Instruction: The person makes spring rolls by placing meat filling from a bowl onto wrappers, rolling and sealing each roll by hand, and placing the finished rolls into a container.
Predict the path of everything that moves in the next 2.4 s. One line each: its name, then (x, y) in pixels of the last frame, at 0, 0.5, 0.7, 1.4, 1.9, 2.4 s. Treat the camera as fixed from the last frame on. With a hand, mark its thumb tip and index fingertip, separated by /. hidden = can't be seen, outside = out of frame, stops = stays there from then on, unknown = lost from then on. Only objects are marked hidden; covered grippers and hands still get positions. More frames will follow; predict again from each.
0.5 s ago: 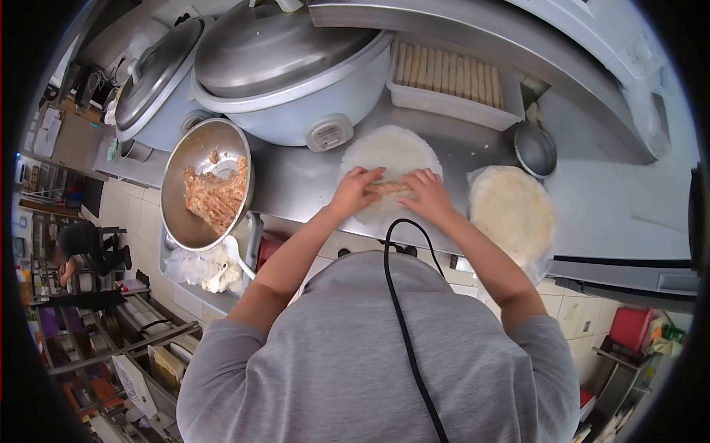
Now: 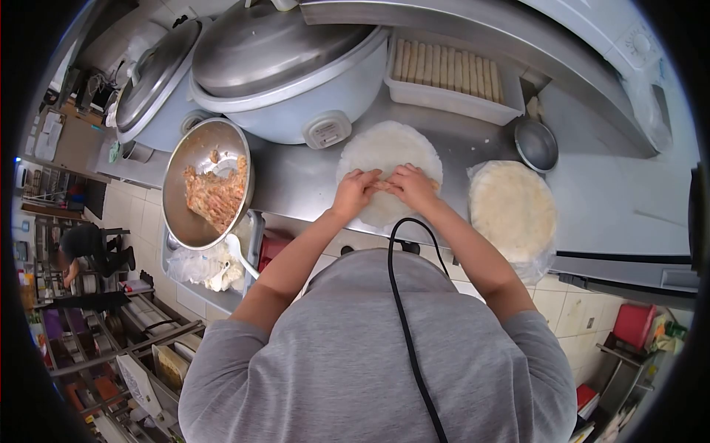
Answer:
strip of meat filling: (384, 185) (400, 186) (397, 187) hidden hidden hidden
left hand: (376, 192)/(379, 169) (389, 193)/(398, 173) (359, 195)/(363, 176) (362, 178)/(355, 176) (377, 191)/(375, 184) (383, 163)/(378, 159)
right hand: (389, 194)/(388, 180) (415, 193)/(414, 183) (414, 225)/(410, 213) (411, 178)/(416, 155) (402, 193)/(403, 184) (383, 194)/(385, 184)

